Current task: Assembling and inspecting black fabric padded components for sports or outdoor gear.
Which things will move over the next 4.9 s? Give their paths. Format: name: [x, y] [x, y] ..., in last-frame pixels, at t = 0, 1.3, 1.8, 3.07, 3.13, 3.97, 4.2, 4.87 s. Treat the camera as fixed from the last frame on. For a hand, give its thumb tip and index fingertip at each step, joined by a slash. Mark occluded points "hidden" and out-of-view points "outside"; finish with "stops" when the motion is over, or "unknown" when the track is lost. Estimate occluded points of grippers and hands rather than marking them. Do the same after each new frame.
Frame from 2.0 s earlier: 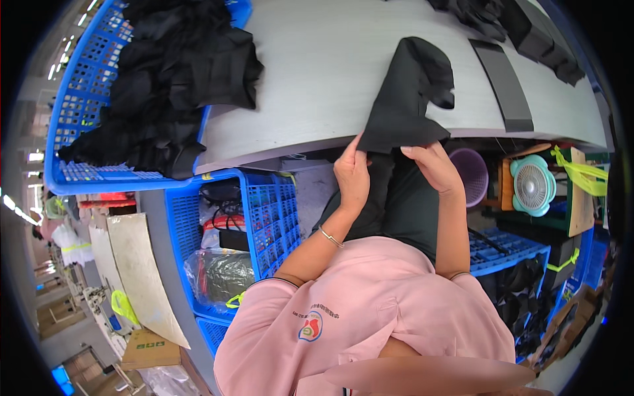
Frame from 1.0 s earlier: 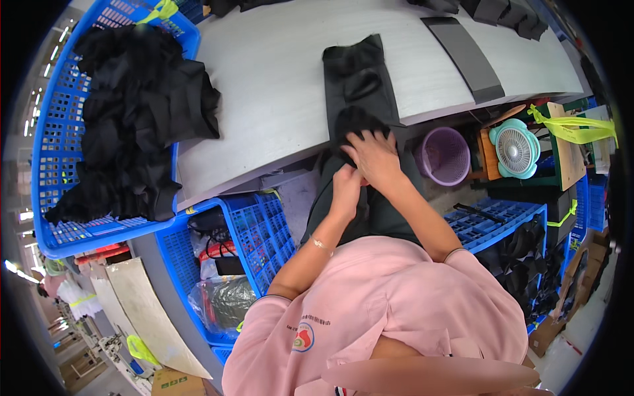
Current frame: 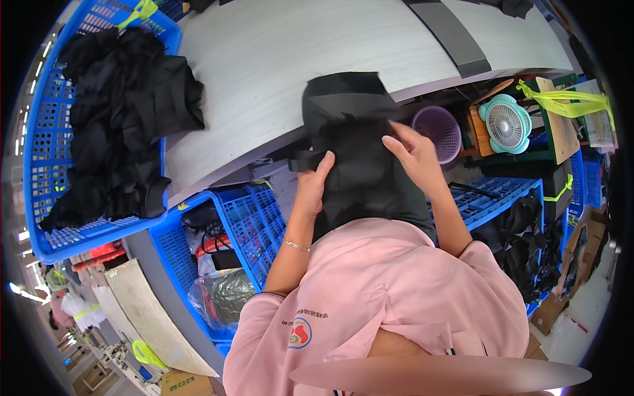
black fabric sleeve with loop: [355, 144] [350, 166] [350, 161] [321, 150] [335, 149] [473, 335] [475, 319] hidden
left hand: [328, 153]/[326, 144] [317, 149]/[330, 144] [328, 152]/[334, 141] [294, 146]/[312, 142] [312, 145]/[331, 143] [359, 175]/[361, 166] [362, 183]/[363, 173] [311, 148]/[305, 136]
right hand: [390, 140]/[388, 147] [364, 147]/[360, 141] [360, 144]/[355, 140] [376, 186]/[367, 174] [385, 190]/[379, 173] [467, 334]/[468, 336] [458, 326]/[460, 332] [386, 103]/[392, 81]

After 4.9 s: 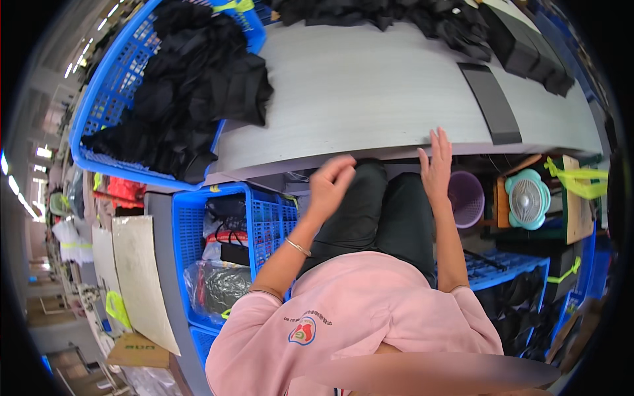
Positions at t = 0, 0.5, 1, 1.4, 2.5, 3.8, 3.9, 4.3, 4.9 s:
black fabric sleeve with loop: [236, 89] [269, 89] [372, 122] [414, 151] [437, 164] [408, 209] [407, 217] [352, 197] [349, 194]
left hand: [350, 173]/[348, 161] [293, 101]/[285, 101] [404, 178]/[415, 160] [417, 225]/[428, 210] [427, 207]/[424, 181] [386, 182]/[397, 187] [392, 209]/[405, 207] [360, 133]/[370, 124] [356, 151]/[361, 141]
right hand: [423, 153]/[433, 136] [408, 148]/[412, 131] [381, 161]/[384, 148] [401, 133]/[395, 124] [414, 138]/[418, 128] [398, 154]/[392, 162] [360, 183]/[357, 186] [376, 190]/[370, 187] [412, 175]/[408, 180]

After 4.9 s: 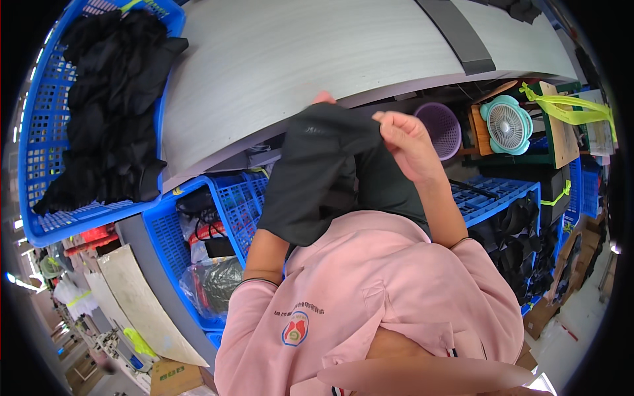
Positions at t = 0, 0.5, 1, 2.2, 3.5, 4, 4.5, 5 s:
black fabric sleeve with loop: [315, 168] [319, 125] [302, 95] [333, 53] [321, 29] stops
flat dark grey insert panel: [459, 33] [459, 33] [459, 33] [459, 33] [459, 33] [437, 38] [385, 93] [362, 143]
left hand: [311, 111]/[314, 97] [300, 133]/[319, 113] [267, 113]/[287, 98] [303, 69]/[314, 52] [292, 64]/[281, 45] [321, 101]/[308, 87] [379, 113]/[394, 107] [370, 135]/[371, 119]
right hand: [383, 126]/[380, 132] [369, 111]/[384, 80] [375, 88]/[365, 84] [361, 73]/[356, 62] [396, 55]/[405, 36] [435, 57]/[441, 54] [408, 149]/[409, 141] [404, 166]/[408, 152]

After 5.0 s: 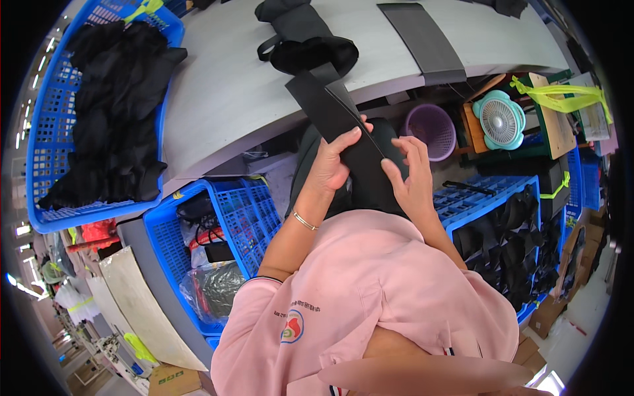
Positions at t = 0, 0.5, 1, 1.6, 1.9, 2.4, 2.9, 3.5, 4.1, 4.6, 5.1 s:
black fabric sleeve with loop: [305, 36] [304, 31] [346, 55] [368, 68] [364, 71] [354, 75] [333, 69] [336, 65] [353, 83] [357, 135] [376, 159]
flat dark grey insert panel: [349, 139] [352, 109] hidden hidden hidden hidden hidden hidden hidden hidden hidden
left hand: [356, 130]/[358, 116] [304, 70]/[294, 53] [358, 111]/[379, 96] [359, 123]/[342, 87] [354, 130]/[354, 95] [351, 138]/[330, 100] [306, 127]/[306, 113] [341, 129]/[347, 129] [317, 140]/[317, 136] [329, 145]/[330, 136] [336, 144]/[353, 137]
right hand: [391, 158]/[395, 145] [372, 123]/[369, 105] [355, 91]/[355, 80] [383, 84]/[372, 76] [378, 89]/[368, 80] [369, 91]/[359, 85] [338, 111]/[331, 102] [328, 119]/[320, 97] [346, 145]/[345, 138] [394, 138]/[391, 134] [399, 151]/[399, 151]

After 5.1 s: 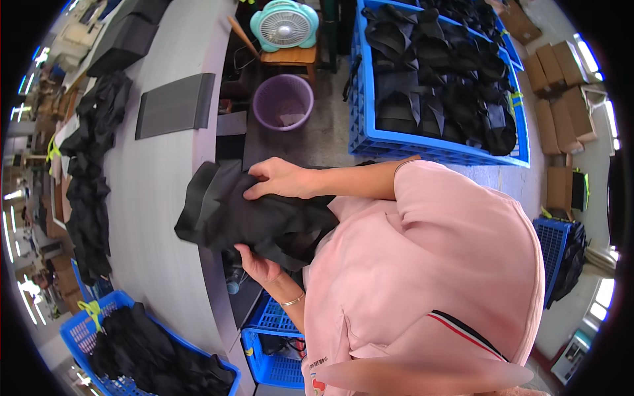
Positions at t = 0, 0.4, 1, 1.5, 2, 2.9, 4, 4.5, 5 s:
black fabric sleeve with loop: [253, 213] [395, 97] [499, 125] [512, 129] [516, 128] [492, 130] hidden hidden hidden
left hand: [231, 242]/[235, 218] [260, 213]/[257, 199] [261, 220]/[261, 211] [275, 220]/[273, 211] [259, 215]/[260, 207] [242, 206]/[241, 201] [370, 130]/[363, 93] [378, 123]/[368, 91] [284, 134]/[281, 131]
right hand: [249, 192]/[253, 186] [412, 72]/[412, 70] [502, 119]/[515, 120] [483, 131]/[480, 124] [497, 138]/[512, 139] [497, 140]/[498, 131] [457, 77]/[459, 63] [451, 61]/[449, 55] [342, 145]/[324, 130]

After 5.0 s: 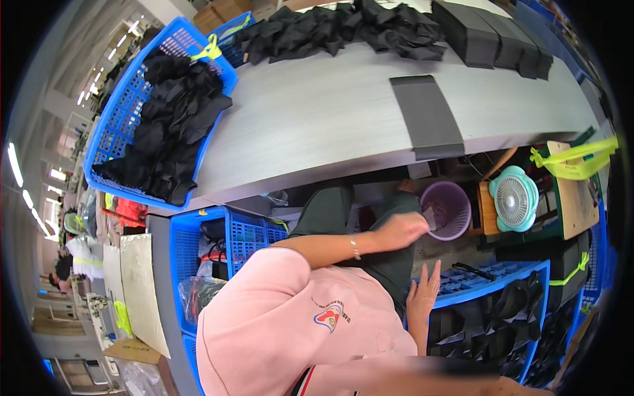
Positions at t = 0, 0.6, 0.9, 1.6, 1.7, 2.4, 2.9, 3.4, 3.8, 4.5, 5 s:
heap of black fabric sleeves: [168, 127] [168, 127] [167, 135] [189, 121] [193, 120] [192, 127] [211, 118] [230, 118] [225, 105] stops
black fabric sleeve: hidden hidden hidden hidden hidden [274, 147] [308, 107] [330, 95] [349, 125] [358, 129] [365, 174]
left hand: [420, 232]/[422, 228] [212, 127]/[210, 126] [170, 122]/[141, 126] [224, 120]/[217, 107] [235, 115]/[228, 101] [159, 159]/[133, 172] [192, 134]/[187, 135] [190, 121]/[178, 116] [299, 160]/[294, 132] [356, 140]/[361, 134] [367, 230]/[375, 223]
right hand: [415, 283]/[427, 266] [361, 224]/[358, 201] [343, 229]/[335, 207] [329, 228]/[316, 209] [326, 226]/[314, 208] [281, 189]/[268, 170] [312, 128]/[312, 122] [343, 92]/[346, 88] [369, 113]/[368, 115] [367, 170]/[368, 163] [372, 147]/[375, 134]

